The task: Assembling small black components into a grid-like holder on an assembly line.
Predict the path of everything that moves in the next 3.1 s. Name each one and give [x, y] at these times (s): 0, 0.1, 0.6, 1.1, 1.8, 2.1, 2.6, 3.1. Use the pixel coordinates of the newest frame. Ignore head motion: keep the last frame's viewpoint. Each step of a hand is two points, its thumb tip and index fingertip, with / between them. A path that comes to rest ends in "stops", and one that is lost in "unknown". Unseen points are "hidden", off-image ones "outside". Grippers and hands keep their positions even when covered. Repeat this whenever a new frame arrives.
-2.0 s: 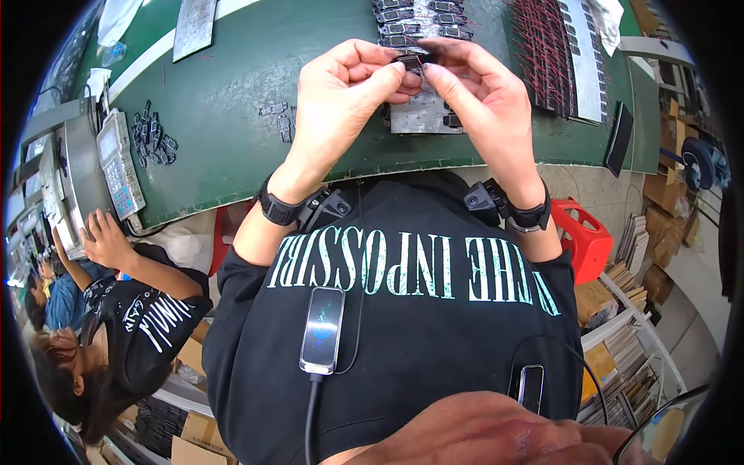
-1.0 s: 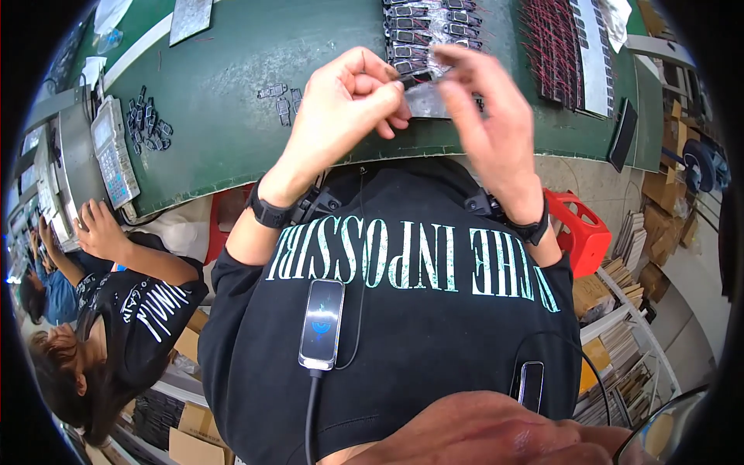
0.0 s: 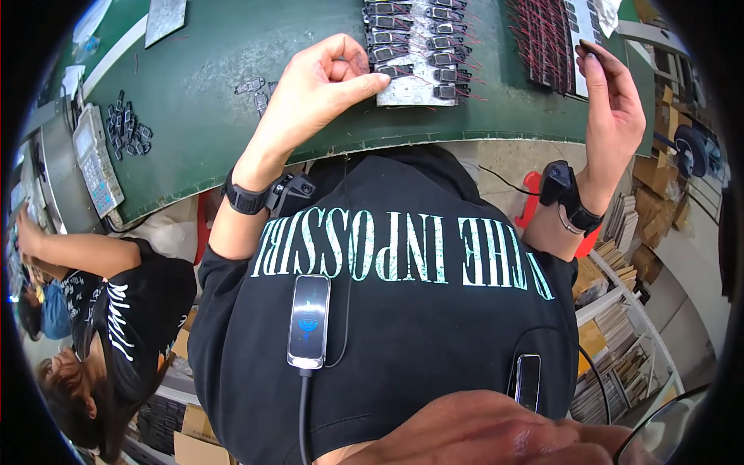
small black speaker with red wires: hidden hidden hidden hidden [583, 24] [589, 25] [488, 5] [397, 44]
small black plastic frame: [275, 92] [275, 92] [275, 92] [275, 92] [291, 86] [273, 92] [348, 23] [391, 40]
left hand: [383, 79]/[363, 78] [374, 75]/[356, 74] [279, 47]/[284, 85] [233, 69]/[247, 97] [293, 98]/[280, 90] [278, 94]/[268, 85] [332, 39]/[330, 9] [386, 59]/[387, 28]
right hand: [592, 61]/[588, 44] [603, 64]/[599, 47] [570, 31]/[585, 30] [570, 28]/[590, 35] [583, 26]/[586, 26] [601, 41]/[592, 28] [507, 18]/outside [418, 46]/[410, 30]

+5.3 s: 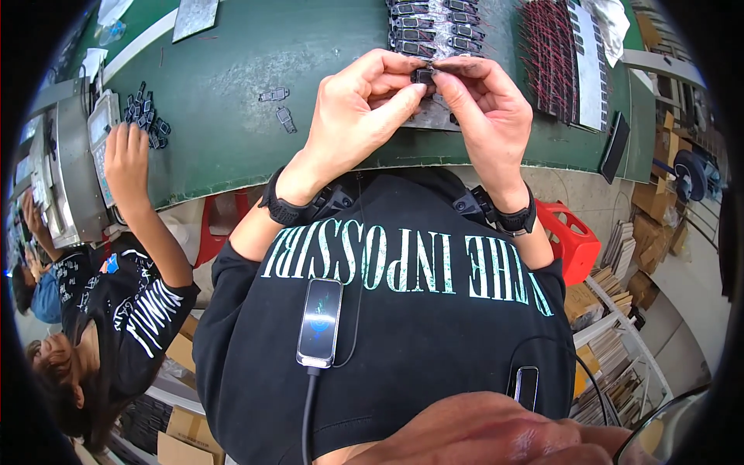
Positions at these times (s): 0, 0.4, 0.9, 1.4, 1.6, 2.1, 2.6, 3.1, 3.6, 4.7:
small black speaker with red wires: [423, 77] [417, 73] [416, 79] [415, 128] [410, 113] [430, 113] [410, 119] stops
small black plastic frame: [420, 76] [414, 73] [413, 78] [413, 128] [408, 113] [428, 112] [410, 119] stops
small black plastic frame: [285, 119] [285, 119] [285, 119] [285, 119] [285, 119] [285, 119] [285, 119] [285, 119] [285, 119] [422, 34]
small black speaker with red wires: hidden hidden hidden hidden hidden hidden hidden [580, 45] [617, 67] [442, 35]
left hand: [415, 91]/[414, 68] [411, 84]/[410, 70] [409, 87]/[407, 76] [400, 129]/[395, 118] [394, 113]/[384, 123] [405, 112]/[383, 128] [335, 84]/[332, 112] [301, 79]/[302, 104] [248, 111]/[239, 108] [399, 27]/[401, 24]
right hand: [441, 79]/[440, 65] [437, 80]/[435, 58] [432, 85]/[427, 65] [435, 126]/[430, 107] [481, 118]/[481, 98] [597, 107]/[592, 90] [591, 42]/[591, 38] [578, 51]/[591, 58] [620, 68]/[612, 55] [475, 60]/[466, 38]

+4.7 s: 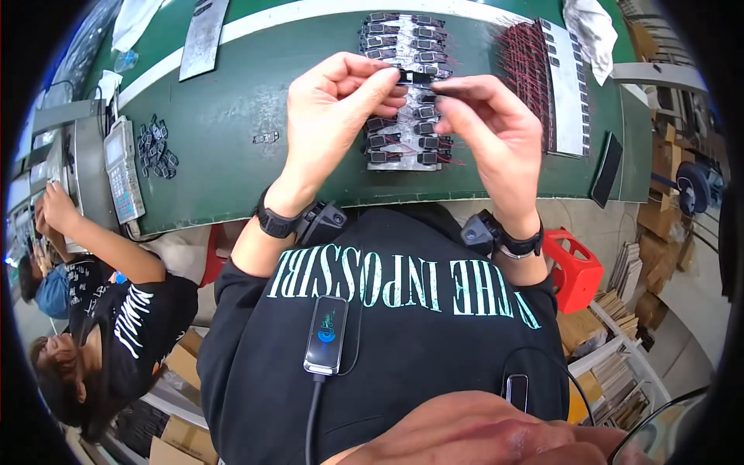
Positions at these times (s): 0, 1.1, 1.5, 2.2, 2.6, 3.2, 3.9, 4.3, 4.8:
small black plastic frame: [408, 77] [414, 92] [417, 98] [420, 48] [522, 1] hidden hidden hidden [562, 36]
small black speaker with red wires: [423, 79] [419, 92] [428, 98] [442, 48] [530, 3] hidden hidden hidden [562, 36]
small black plastic frame: [266, 137] [266, 137] [266, 137] [266, 137] [266, 137] [259, 130] [254, 125] [308, 78] [462, 66]
small black speaker with red wires: hidden hidden hidden hidden outside [607, 153] [507, 152] [517, 148] [471, 69]
left hand: [386, 73]/[389, 68] [408, 100]/[407, 92] [408, 110]/[401, 100] [390, 45]/[393, 35] outside outside [256, 131]/[255, 119] [307, 85]/[305, 66] [448, 65]/[451, 60]
right hand: [452, 101]/[444, 80] [434, 97]/[434, 83] [434, 109]/[432, 87] [556, 36]/[549, 26] [573, 8]/[572, 2] [624, 149]/[614, 128] [516, 149]/[503, 129] [520, 143]/[510, 129] [480, 79]/[485, 67]

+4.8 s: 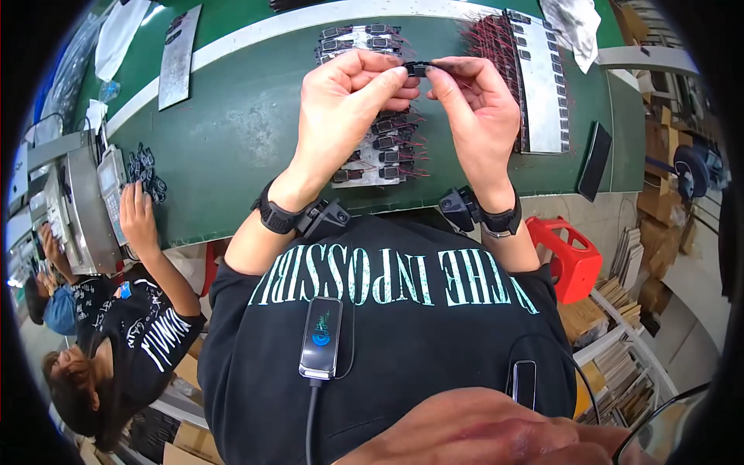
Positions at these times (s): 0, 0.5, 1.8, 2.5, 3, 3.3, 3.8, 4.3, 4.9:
small black plastic frame: [412, 69] [406, 78] [402, 80] [403, 93] [410, 89] [437, 94] [473, 44] [497, 13] [497, 28]
small black speaker with red wires: [422, 70] [409, 78] [405, 80] [406, 92] [413, 90] [438, 95] [474, 44] [497, 14] [496, 28]
small black speaker with red wires: [518, 29] [518, 29] [518, 29] [518, 29] [518, 29] [518, 29] [518, 29] [486, 27] [437, 28]
left hand: [398, 71]/[401, 64] [394, 78]/[399, 74] [397, 91]/[392, 84] [398, 99]/[396, 91] [396, 93]/[397, 89] [424, 97]/[421, 94] [480, 21]/[478, 11] [478, 13]/[476, 7] [420, 31]/[417, 22]
right hand: [432, 77]/[436, 64] [423, 82]/[424, 71] [415, 88]/[422, 74] [417, 101]/[413, 82] [422, 96]/[412, 89] [446, 100]/[445, 89] [550, 69]/[548, 63] [510, 26]/[512, 27] [508, 27]/[510, 22]

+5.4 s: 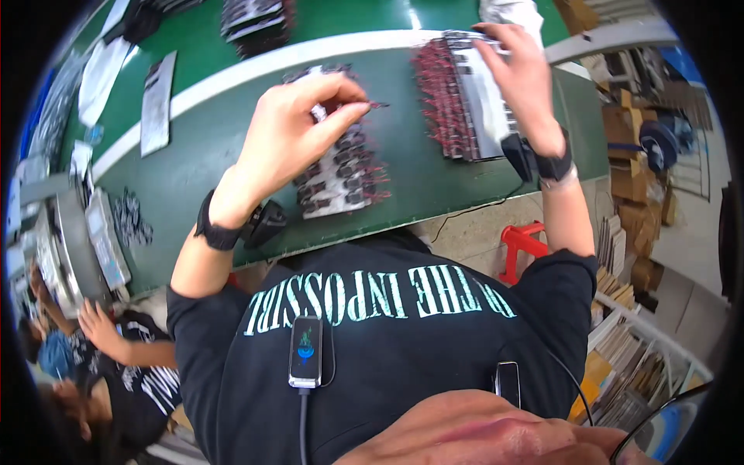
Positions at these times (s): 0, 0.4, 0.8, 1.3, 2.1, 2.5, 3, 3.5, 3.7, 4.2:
small black speaker with red wires: [375, 106] [381, 115] [459, 115] [460, 106] [448, 120] [434, 129] [393, 112] [385, 120] [385, 123] [392, 124]
pile of black plastic frames: [133, 219] [133, 219] [134, 221] [179, 201] [246, 167] stops
small black plastic frame: hidden hidden hidden hidden [280, 156] [270, 137] [387, 107] [382, 119] [382, 123] [390, 124]
left hand: [359, 110]/[359, 99] [347, 130]/[341, 116] [139, 193]/[124, 184] [189, 180]/[168, 168] [271, 161]/[275, 150] [268, 145]/[277, 133] [371, 109]/[378, 91] [372, 123]/[383, 104] [373, 127]/[384, 110] [383, 132]/[387, 121]
right hand: [472, 46]/[473, 29] [399, 120]/[389, 108] [459, 113]/[445, 102] [464, 112]/[454, 98] [456, 128]/[448, 113] [443, 132]/[438, 120] [404, 122]/[405, 108] [401, 124]/[401, 107] [398, 127]/[397, 110] [400, 132]/[402, 115]

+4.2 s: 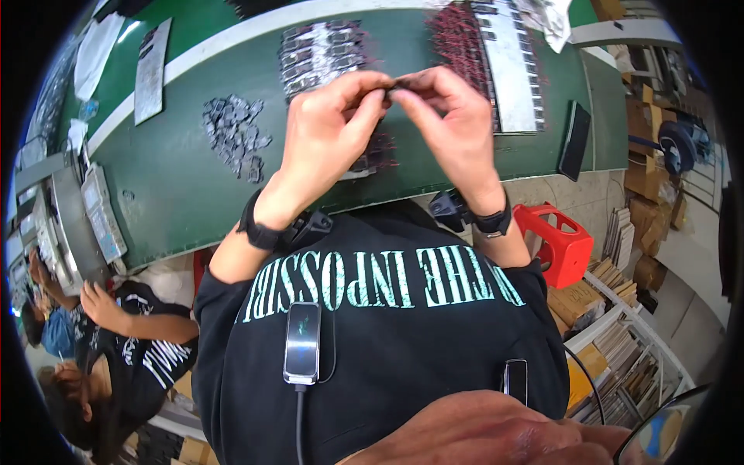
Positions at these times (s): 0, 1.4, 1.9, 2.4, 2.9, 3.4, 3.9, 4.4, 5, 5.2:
small black speaker with red wires: [392, 90] [468, 17] [478, 18] [488, 19] [499, 20] stops
small black plastic frame: [388, 90] [465, 16] [475, 17] [487, 18] [499, 20] stops
small black speaker with red wires: hidden [555, 82] [488, 121] [443, 110] [430, 108] [399, 67] [389, 66] [387, 71] stops
small black plastic frame: hidden hidden hidden [262, 132] [276, 69] [394, 58] [384, 64] [384, 70] stops
left hand: [381, 98]/[387, 87] [459, 9]/[450, 9] outside [256, 139]/[255, 127] [274, 87]/[276, 69] [380, 63]/[386, 52] [371, 61]/[379, 56] [369, 68]/[377, 61] [372, 71]/[379, 64] [381, 83]/[378, 70]
right hand: [401, 99]/[404, 80] [558, 81]/[557, 65] [492, 129]/[492, 111] [451, 114]/[450, 98] [442, 112]/[439, 95] [410, 74]/[415, 60] [402, 75]/[406, 67] [398, 77]/[403, 73] [400, 81]/[409, 79] [400, 83]/[408, 79]

